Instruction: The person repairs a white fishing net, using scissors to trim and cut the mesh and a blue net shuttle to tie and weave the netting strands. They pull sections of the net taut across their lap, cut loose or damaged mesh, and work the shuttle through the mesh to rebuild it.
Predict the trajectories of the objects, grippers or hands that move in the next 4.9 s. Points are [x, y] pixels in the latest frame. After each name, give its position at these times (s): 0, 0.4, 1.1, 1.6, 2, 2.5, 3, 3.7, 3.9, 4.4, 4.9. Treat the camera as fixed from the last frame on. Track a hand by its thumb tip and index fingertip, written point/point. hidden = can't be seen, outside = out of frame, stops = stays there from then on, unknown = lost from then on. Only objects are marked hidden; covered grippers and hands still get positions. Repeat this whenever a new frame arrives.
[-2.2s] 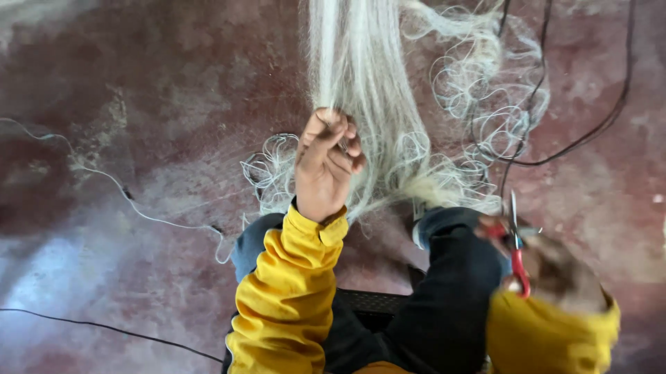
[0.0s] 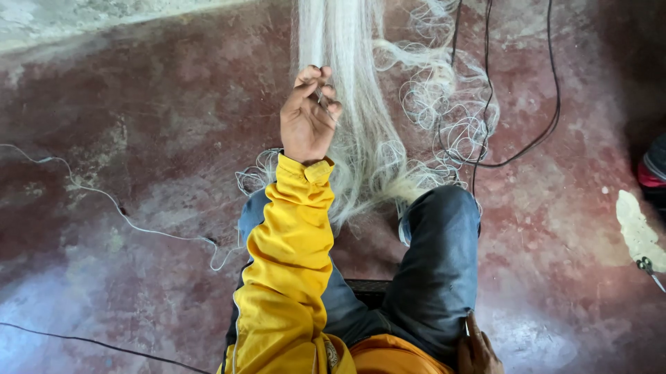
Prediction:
blue net shuttle: hidden hidden hidden hidden hidden [538, 277] [456, 72] [394, 45] [392, 50] [387, 50] [375, 61]
white fishing net: [352, 91] [351, 89] [350, 67] [356, 75] [376, 102] [383, 92] [366, 29] [370, 15] [369, 20] [359, 23] [363, 26]
left hand: [315, 86]/[315, 76] [315, 84]/[314, 76] [314, 79]/[315, 73] [316, 77]/[318, 71] [319, 89]/[322, 79] [338, 59]/[336, 59] [340, 28]/[341, 36] [354, 60]/[359, 64] [350, 65]/[354, 67] [347, 68]/[353, 69] [365, 76]/[370, 66]
right hand: [463, 344]/[473, 310] [460, 316]/[472, 309] [466, 306]/[472, 296] [448, 301]/[460, 280] [452, 303]/[457, 282] [501, 255]/[516, 281] [458, 65]/[446, 73] [390, 46]/[385, 40] [387, 51]/[385, 45] [386, 51]/[381, 46] [372, 67]/[368, 50]

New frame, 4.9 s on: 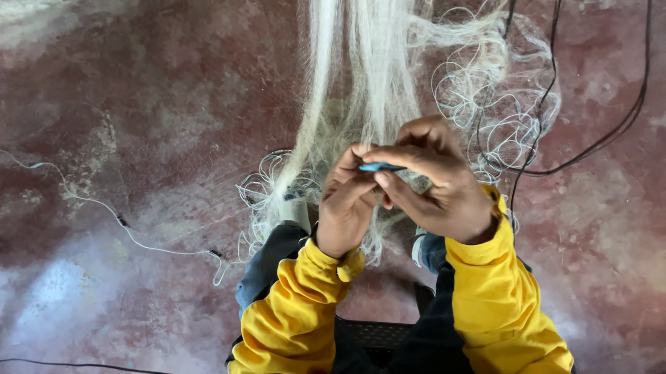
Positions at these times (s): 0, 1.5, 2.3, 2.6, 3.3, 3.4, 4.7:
blue net shuttle: [385, 166] [468, 133] [403, 161] [417, 163] [418, 173] [417, 170] [411, 161]
white fishing net: [369, 96] [353, 94] [348, 94] [345, 93] [343, 93] [342, 93] [357, 95]
left hand: [370, 175]/[378, 161] [344, 149]/[328, 153] [344, 149]/[328, 151] [340, 148]/[324, 149] [337, 149]/[324, 147] [337, 149]/[324, 148] [352, 146]/[336, 155]
right hand: [380, 172]/[374, 149] [477, 137]/[479, 129] [364, 164]/[365, 159] [382, 180]/[382, 176] [361, 171]/[358, 163] [364, 171]/[361, 165] [369, 140]/[374, 143]

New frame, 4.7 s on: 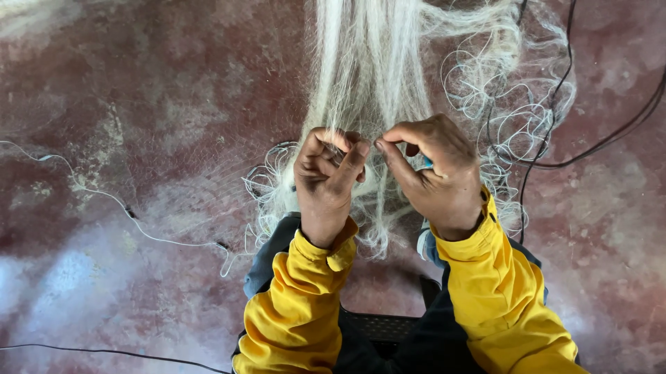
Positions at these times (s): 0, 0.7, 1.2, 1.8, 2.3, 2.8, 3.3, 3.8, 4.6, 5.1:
blue net shuttle: [427, 160] [425, 159] [428, 152] [431, 156] [425, 155] [422, 157] [426, 194] [421, 224] [378, 147] [399, 149]
left hand: [365, 144]/[348, 153] [365, 147]/[350, 152] [372, 150]/[360, 147] [371, 153]/[357, 149] [371, 152]/[357, 147] [367, 149]/[351, 149] [361, 151]/[346, 149] [368, 158]/[354, 150] [344, 143]/[350, 163] [367, 146]/[371, 157]
right hand: [382, 138]/[388, 140] [388, 150]/[386, 147] [395, 149]/[389, 146] [398, 147]/[395, 138] [398, 145]/[395, 137] [388, 149]/[384, 141] [384, 199]/[374, 197] [380, 236]/[354, 214] [376, 149]/[377, 148] [402, 146]/[396, 139]

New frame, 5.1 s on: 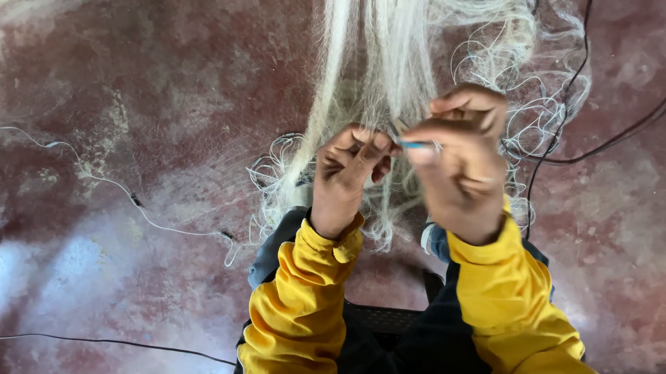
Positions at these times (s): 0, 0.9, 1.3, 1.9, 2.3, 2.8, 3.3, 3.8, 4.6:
blue net shuttle: [418, 144] [405, 186] [463, 112] [508, 117] [549, 156] [541, 293] [382, 265] [391, 147] [389, 150]
left hand: [383, 141]/[386, 152] [381, 146]/[387, 153] [390, 145]/[389, 150] [365, 135]/[367, 137] [355, 134]/[355, 135] [378, 151]/[368, 145] [325, 144]/[347, 145] [316, 147]/[334, 141] [331, 153]/[370, 161]
right hand: [421, 141]/[415, 134] [392, 189]/[383, 180] [507, 109]/[510, 97] [546, 98]/[541, 88] [572, 164]/[559, 168] [535, 284]/[496, 306] [389, 271]/[369, 276] [399, 161]/[383, 141] [397, 153]/[395, 143]

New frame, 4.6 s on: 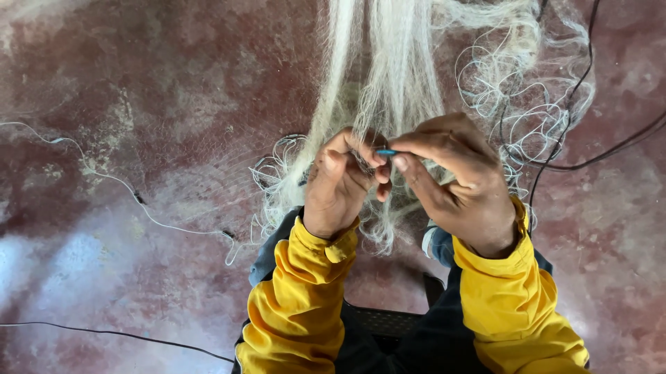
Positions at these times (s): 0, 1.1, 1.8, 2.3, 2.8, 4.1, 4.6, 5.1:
blue net shuttle: [391, 152] [437, 236] [600, 218] [566, 152] [467, 118] [505, 99] [573, 107] [375, 209]
white fishing net: [385, 88] [375, 89] [381, 91] [370, 91] [388, 88] [419, 81] [387, 82] [386, 84]
left hand: [334, 154]/[371, 162] [355, 147]/[344, 137] [373, 151]/[351, 150] [328, 151]/[312, 136] [368, 157]/[353, 147] [422, 179]/[405, 169] [332, 146]/[321, 144] [364, 155]/[350, 162]
right hand: [398, 155]/[397, 146] [421, 252]/[413, 251] [574, 235]/[546, 228] [524, 144]/[522, 156] [475, 133]/[467, 131] [525, 115]/[528, 100] [562, 133]/[532, 118] [369, 236]/[343, 196]

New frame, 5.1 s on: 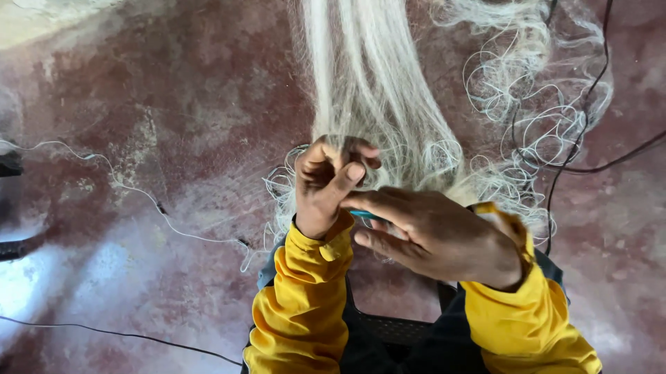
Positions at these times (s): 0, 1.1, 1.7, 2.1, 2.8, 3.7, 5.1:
blue net shuttle: [366, 214] [629, 183] [407, 199] [394, 214] [455, 223] [367, 237] [404, 147]
left hand: [357, 163]/[345, 171] [348, 153]/[340, 157] [321, 149]/[328, 159] [325, 149]/[324, 157] [336, 141]/[316, 162] [320, 146]/[313, 163] [343, 142]/[334, 174]
right hand: [361, 240]/[337, 203] [599, 235]/[551, 200] [395, 203]/[389, 196] [386, 217]/[380, 211] [415, 226]/[403, 227] [360, 236]/[347, 229] [402, 148]/[403, 144]

